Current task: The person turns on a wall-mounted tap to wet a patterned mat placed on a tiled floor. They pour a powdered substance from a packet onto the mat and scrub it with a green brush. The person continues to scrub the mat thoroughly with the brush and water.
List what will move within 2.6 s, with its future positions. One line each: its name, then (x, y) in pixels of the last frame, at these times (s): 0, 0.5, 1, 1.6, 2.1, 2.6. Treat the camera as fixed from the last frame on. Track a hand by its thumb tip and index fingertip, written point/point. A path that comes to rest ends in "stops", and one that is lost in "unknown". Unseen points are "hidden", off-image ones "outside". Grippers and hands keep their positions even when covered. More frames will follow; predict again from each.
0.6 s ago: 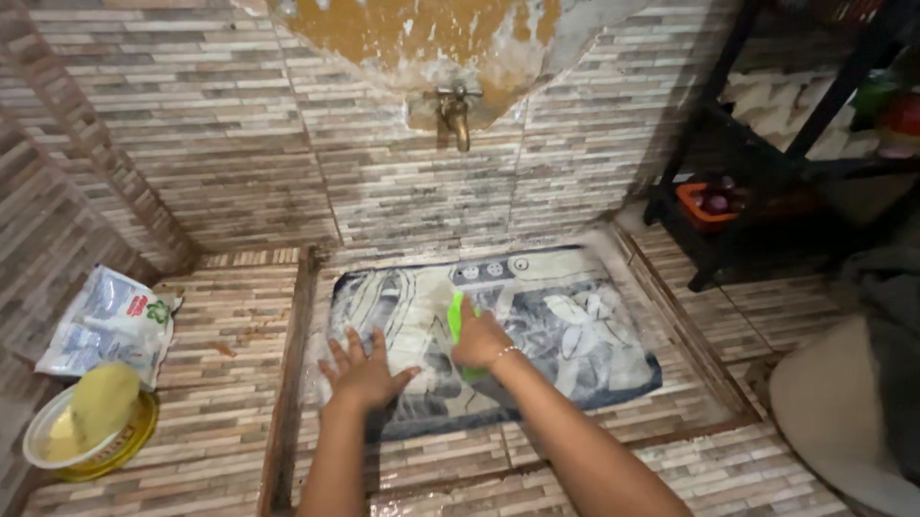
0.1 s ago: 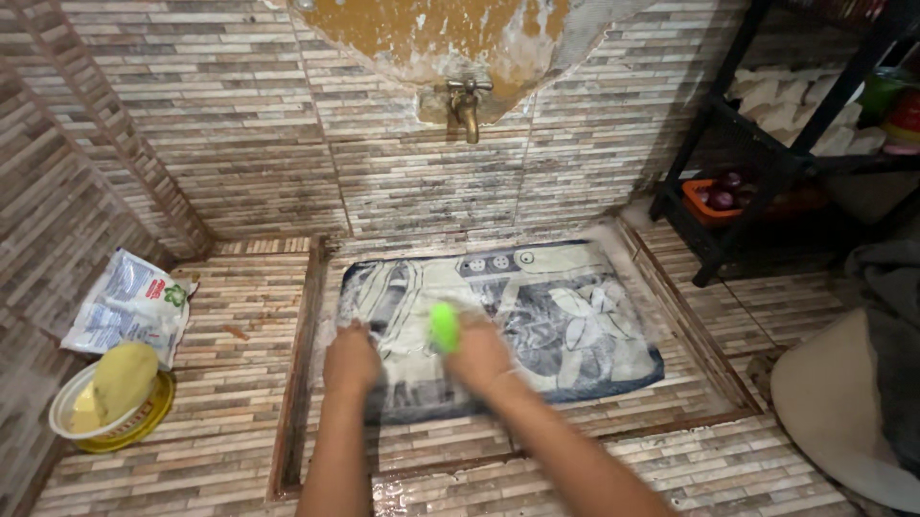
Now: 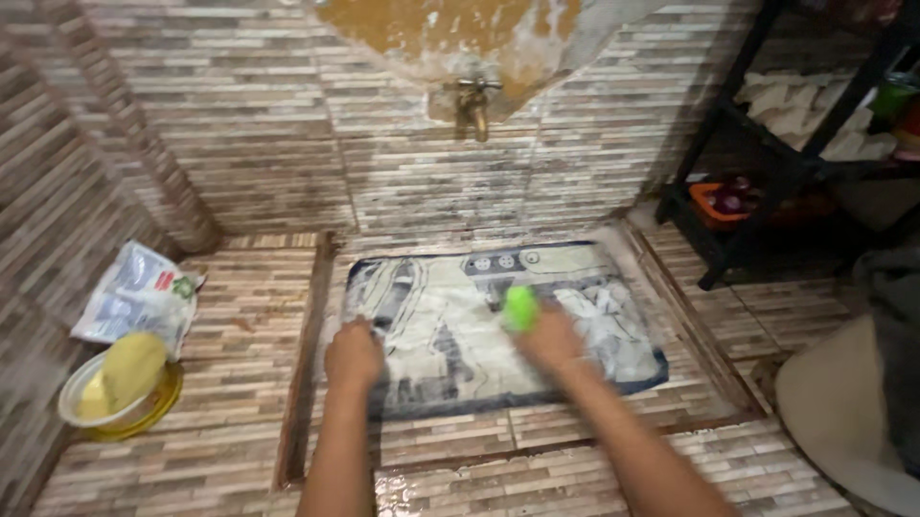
green scrub brush: (522, 310) (606, 305) (583, 310) (582, 295) (437, 278) (555, 247)
left hand: (375, 338)/(370, 329) (355, 291)/(331, 278) (432, 364)/(385, 316) (422, 362)/(386, 319) stops
right hand: (511, 330)/(530, 315) (592, 328)/(621, 303) (567, 330)/(597, 312) (574, 317)/(592, 304) (433, 299)/(446, 288) (546, 257)/(565, 252)

